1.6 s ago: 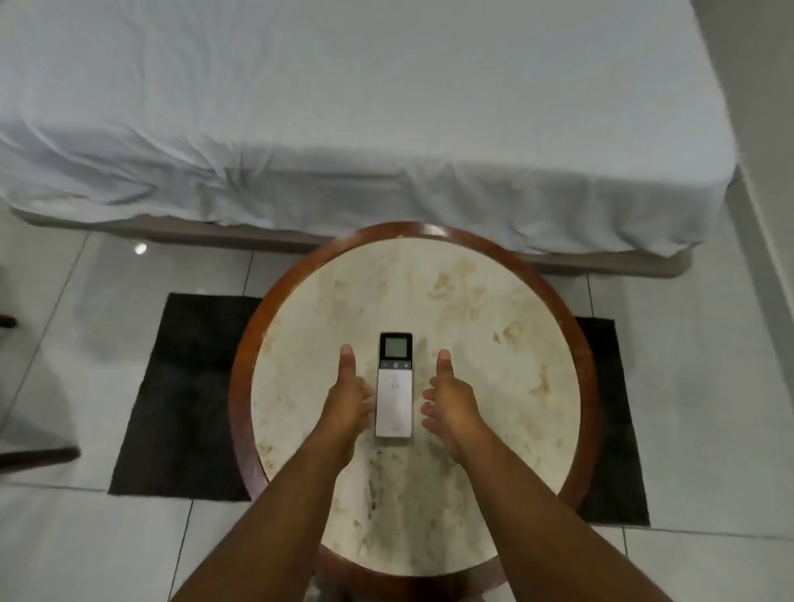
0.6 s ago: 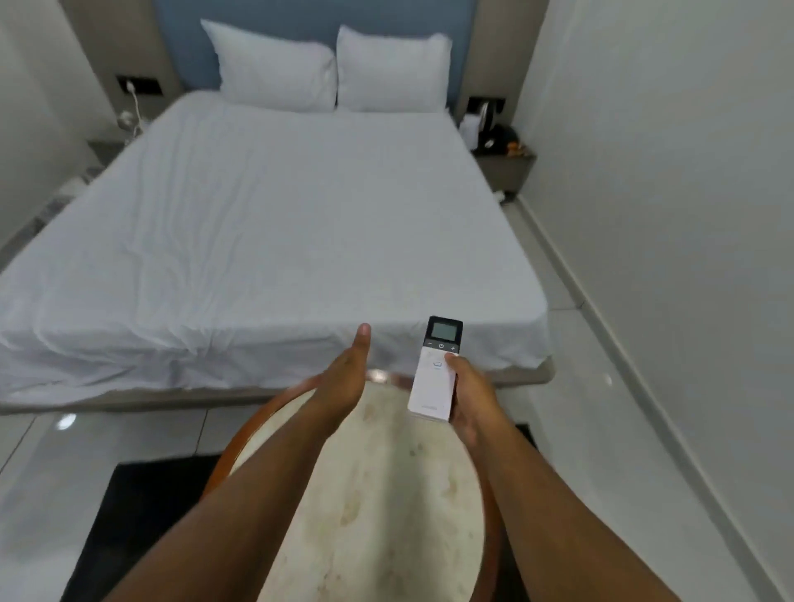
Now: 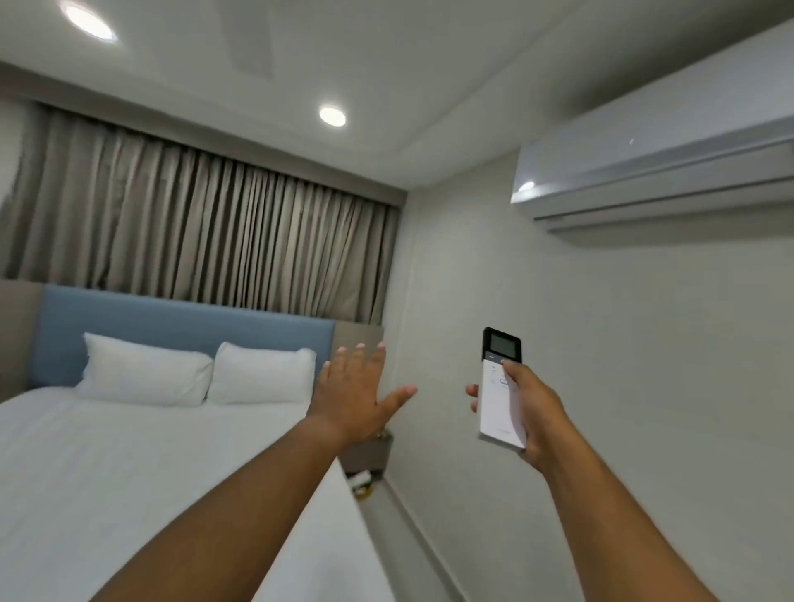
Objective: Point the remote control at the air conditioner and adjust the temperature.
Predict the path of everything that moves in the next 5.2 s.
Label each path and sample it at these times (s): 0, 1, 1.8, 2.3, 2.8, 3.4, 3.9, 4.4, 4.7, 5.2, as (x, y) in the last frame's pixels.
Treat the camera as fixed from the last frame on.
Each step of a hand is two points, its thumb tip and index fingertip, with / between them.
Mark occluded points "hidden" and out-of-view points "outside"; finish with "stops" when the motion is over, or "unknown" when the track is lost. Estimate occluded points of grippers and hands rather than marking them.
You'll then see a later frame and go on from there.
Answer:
white air conditioner remote with black top: (501, 387) (727, 224) (766, 213) outside outside (792, 206) (789, 204) outside outside outside
left hand: (410, 386)/(381, 340) (605, 230)/(548, 174) (625, 238)/(570, 173) (656, 210)/(588, 132) (661, 205)/(590, 126) (650, 225)/(585, 145) (655, 224)/(590, 142) (652, 226)/(590, 137) (653, 232)/(589, 143) (645, 232)/(580, 146)
right hand: (504, 365)/(485, 375) (724, 191)/(696, 221) (746, 204)/(731, 209) (790, 173)/(788, 186) (787, 168)/(784, 179) (774, 192)/(754, 200) (775, 192)/(750, 200) (790, 193)/(775, 195) (790, 205)/(775, 205) (786, 198)/(769, 199)

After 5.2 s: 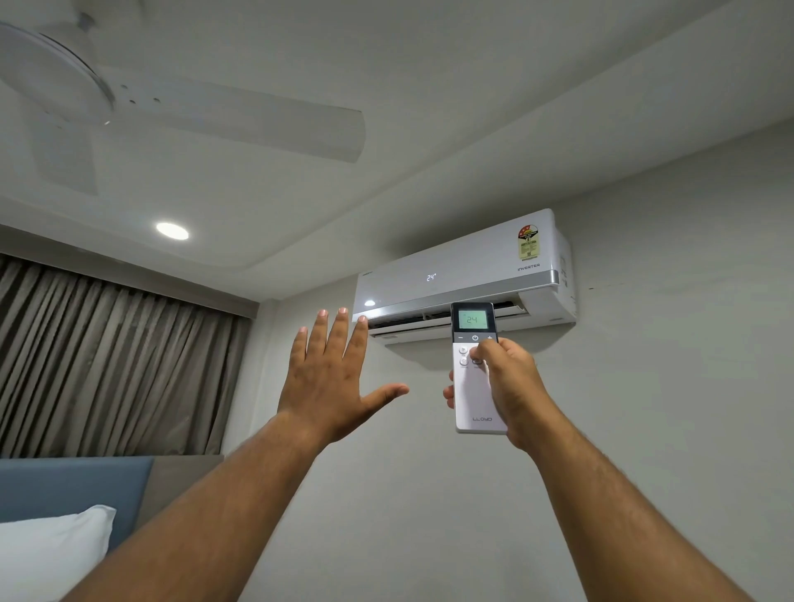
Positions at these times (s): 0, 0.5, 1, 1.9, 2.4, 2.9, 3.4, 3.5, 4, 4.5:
white air conditioner remote with black top: (478, 367) (473, 363) (469, 355) (479, 378) (485, 378) (481, 383) (479, 379) (480, 380) (486, 376) (497, 373)
left hand: (401, 383)/(357, 313) (394, 377)/(349, 307) (389, 372)/(342, 299) (396, 382)/(353, 308) (400, 385)/(355, 311) (399, 388)/(354, 315) (395, 389)/(352, 317) (394, 389)/(349, 316) (395, 385)/(348, 312) (399, 382)/(351, 307)
right hand: (476, 358)/(469, 358) (470, 351)/(464, 346) (468, 337)/(463, 341) (479, 368)/(474, 365) (485, 368)/(479, 365) (480, 372)/(475, 371) (481, 369)/(474, 367) (480, 370)/(474, 368) (484, 366)/(479, 364) (496, 361)/(490, 359)

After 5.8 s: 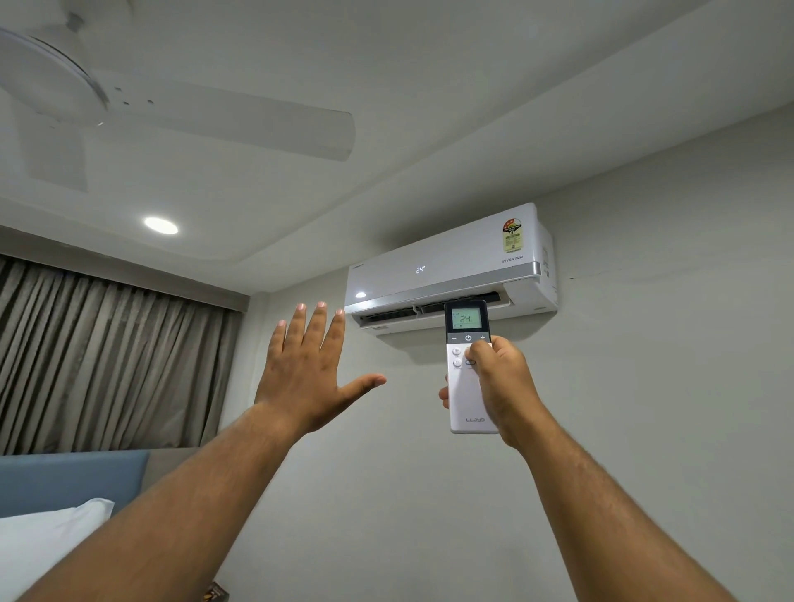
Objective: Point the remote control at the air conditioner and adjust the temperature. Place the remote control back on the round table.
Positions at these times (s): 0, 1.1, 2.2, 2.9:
white air conditioner remote with black top: (471, 365) (424, 379) outside hidden
left hand: (378, 373)/(334, 306) (334, 339)/(324, 337) outside unknown
right hand: (471, 357)/(465, 355) (429, 367)/(416, 370) outside unknown

